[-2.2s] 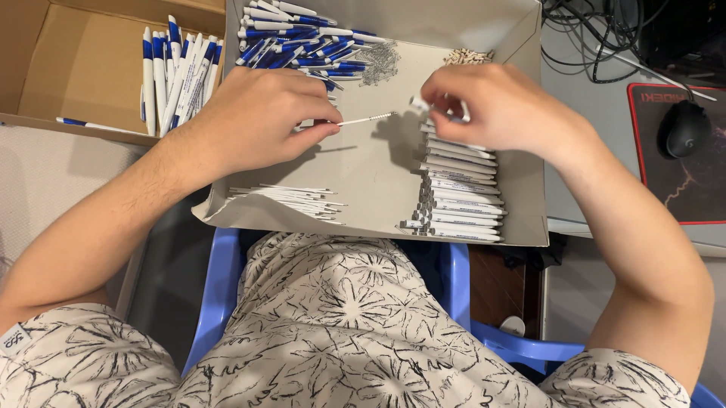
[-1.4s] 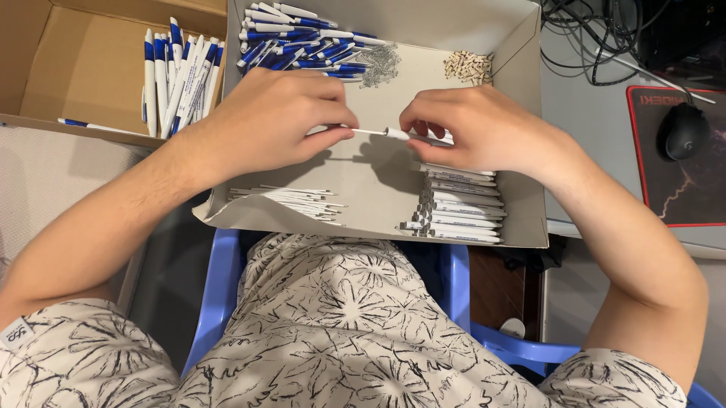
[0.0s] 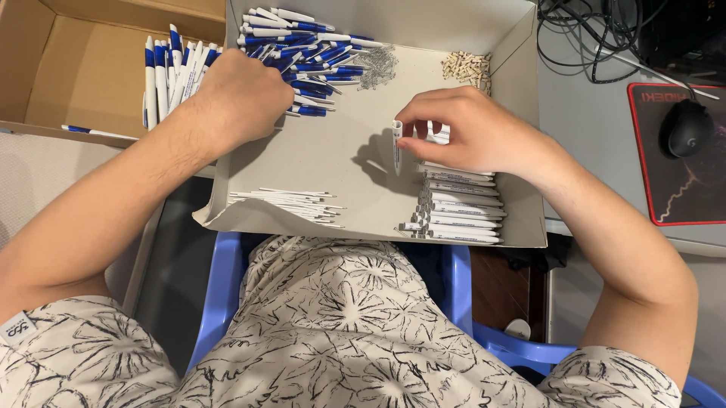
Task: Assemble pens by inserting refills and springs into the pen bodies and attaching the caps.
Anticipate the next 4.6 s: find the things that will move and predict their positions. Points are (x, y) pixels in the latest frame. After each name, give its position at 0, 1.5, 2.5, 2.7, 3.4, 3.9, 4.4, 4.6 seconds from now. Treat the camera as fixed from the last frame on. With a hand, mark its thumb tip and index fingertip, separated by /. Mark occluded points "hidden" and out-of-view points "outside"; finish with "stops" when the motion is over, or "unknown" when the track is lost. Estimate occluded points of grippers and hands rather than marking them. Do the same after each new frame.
left hand: (247, 100)/(248, 119) (357, 181)/(352, 169) (355, 181)/(347, 167) (353, 179)/(348, 166) (355, 182)/(345, 166) (355, 181)/(345, 168) (354, 183)/(346, 168) (354, 186)/(351, 172)
right hand: (402, 144)/(399, 134) (474, 60)/(471, 60) (471, 70)/(481, 73) (464, 73)/(461, 70) (416, 129)/(416, 129) (410, 132)/(410, 131) (411, 133)/(412, 133) (411, 138)/(413, 136)

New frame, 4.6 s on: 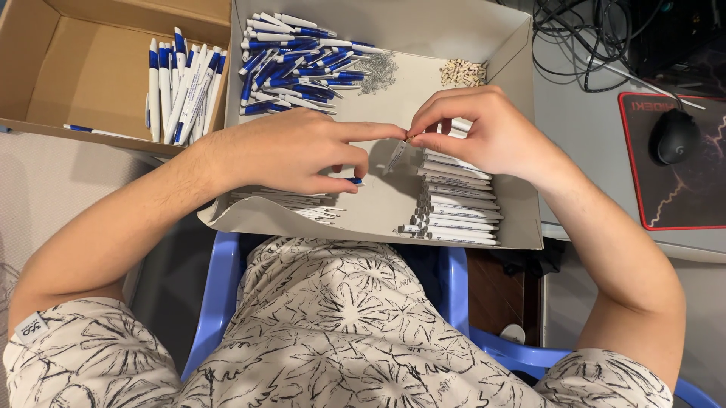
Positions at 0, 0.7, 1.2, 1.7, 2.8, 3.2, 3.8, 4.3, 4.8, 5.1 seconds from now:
white pen barrel: (396, 155) (395, 157) (394, 156) (394, 156) (391, 160) (390, 160) (388, 163) (388, 164) (391, 159) (425, 140)
blue and white pen cap: (354, 180) (356, 182) (356, 179) (354, 178) (377, 174) (359, 150) (381, 134) stops
small beige click piece: (408, 138) (404, 140) (403, 136) (402, 139) (395, 146) (397, 142) hidden hidden hidden hidden
left hand: (355, 190)/(352, 176) (356, 190)/(348, 183) (356, 188)/(354, 183) (354, 186)/(361, 175) (373, 179)/(372, 173) (357, 158)/(358, 150) (378, 136)/(385, 138) (396, 148)/(387, 145) (369, 147)/(383, 149) (381, 148)/(381, 129)
right hand: (412, 144)/(414, 141) (408, 147)/(409, 145) (406, 139)/(410, 142) (405, 141)/(410, 144) (402, 148)/(399, 148) (403, 146)/(396, 143) (398, 153)/(392, 147) (399, 156)/(396, 154) (393, 168)/(389, 160) (404, 143)/(393, 133)

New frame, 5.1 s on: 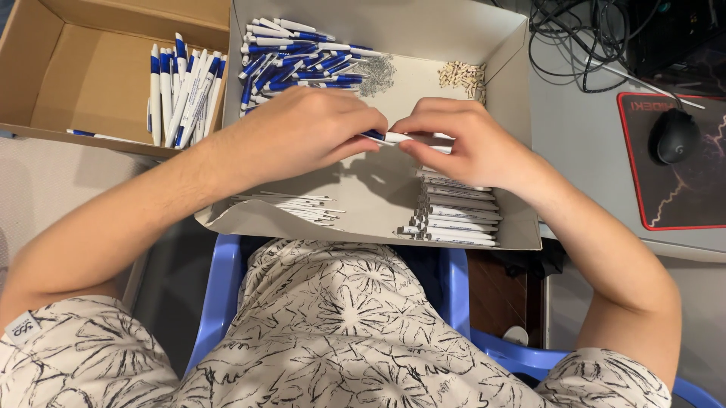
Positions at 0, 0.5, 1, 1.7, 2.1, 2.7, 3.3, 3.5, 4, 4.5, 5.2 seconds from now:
white pen barrel: (422, 142) (427, 143) (420, 127) (432, 127) (430, 127) (413, 135) (418, 137) (418, 139) (420, 142) stops
blue and white pen cap: (373, 136) (376, 136) (371, 131) (363, 123) (360, 127) (346, 134) (354, 140) stops
left hand: (378, 150)/(379, 132) (392, 152)/(393, 126) (374, 122)/(367, 135) (345, 134)/(383, 120) (349, 136)/(361, 123) (327, 138)/(347, 125) (332, 142)/(341, 145) (333, 144)/(342, 146) (332, 137)/(340, 140) (335, 141)/(346, 145) (336, 141)/(347, 143)
right hand: (401, 145)/(391, 135) (402, 155)/(402, 141) (438, 140)/(424, 122) (446, 124)/(428, 121) (454, 130)/(442, 117) (448, 140)/(440, 130) (455, 138)/(443, 136) (459, 132)/(446, 144) (446, 153)/(445, 141) (455, 138)/(445, 149) (455, 141)/(443, 143)

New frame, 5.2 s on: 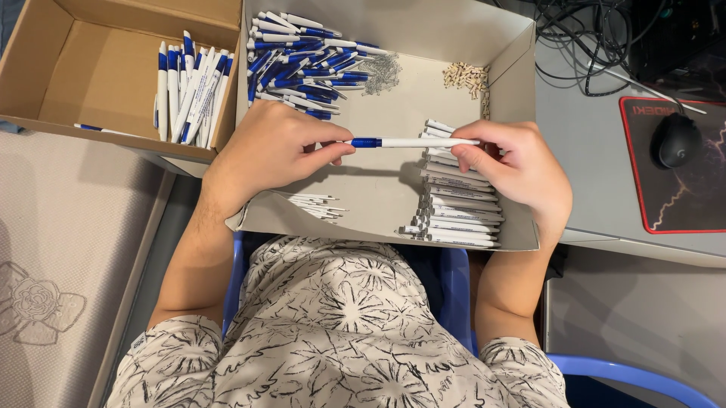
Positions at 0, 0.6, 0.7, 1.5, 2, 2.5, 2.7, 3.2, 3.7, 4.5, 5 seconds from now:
right hand: (459, 145)/(448, 147) (457, 145)/(447, 143) (460, 144)/(450, 144) (456, 141)/(454, 168) (455, 143)/(449, 168) (455, 147)/(447, 156) (457, 141)/(452, 168) (456, 146)/(450, 165) (455, 150)/(450, 168) (453, 155)/(446, 159) (454, 153)/(446, 157)

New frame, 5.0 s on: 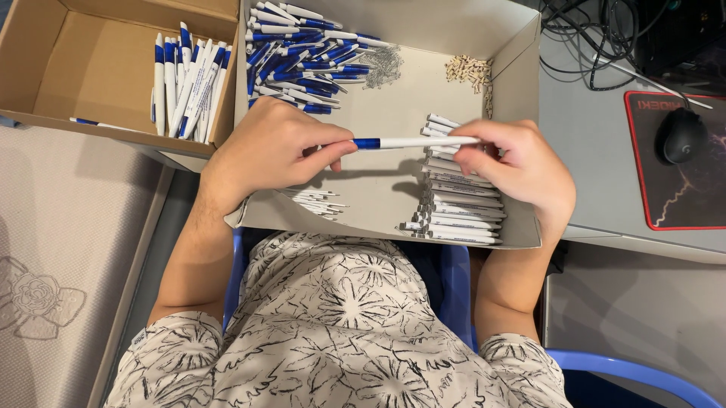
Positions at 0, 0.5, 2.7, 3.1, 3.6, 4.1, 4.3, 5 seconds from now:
thin white ink refill: hidden hidden hidden hidden hidden (366, 142) (392, 135) (488, 108)
left hand: (344, 144)/(353, 154) (346, 142)/(358, 148) (265, 94)/(236, 87) (297, 190)/(290, 185) (294, 180)/(284, 188) (356, 143)/(348, 148) (424, 116)/(416, 116) (405, 71)/(411, 60)
right hand: (457, 149)/(449, 153) (456, 146)/(460, 175) (448, 160)/(445, 166) (450, 161)/(450, 168) (449, 162)/(448, 169) (448, 162)/(447, 167) (448, 159)/(443, 159) (462, 138)/(454, 158)

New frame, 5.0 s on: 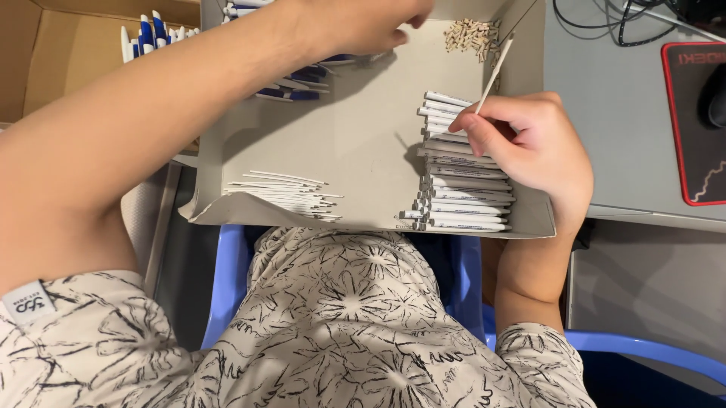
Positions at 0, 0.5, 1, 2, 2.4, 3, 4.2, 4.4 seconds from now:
thin white ink refill: (493, 77) (494, 76) (495, 77) (457, 86) (453, 89) (447, 91) (426, 49) (382, 65)
small metal spring: hidden hidden hidden (444, 38) (442, 43) hidden (466, 43) (421, 66)
left hand: (402, 40)/(409, 26) (392, 39)/(397, 30) (395, 40)/(401, 27) (438, 36)/(435, 25) (438, 44)/(436, 35) (424, 60)/(433, 53) (446, 60)/(464, 66) (403, 70)/(412, 74)
right hand: (464, 114)/(457, 137) (466, 114)/(459, 136) (466, 115)/(459, 137) (461, 125)/(471, 148) (461, 127)/(473, 148) (462, 126)/(477, 148) (475, 89)/(469, 91) (461, 92)/(457, 92)

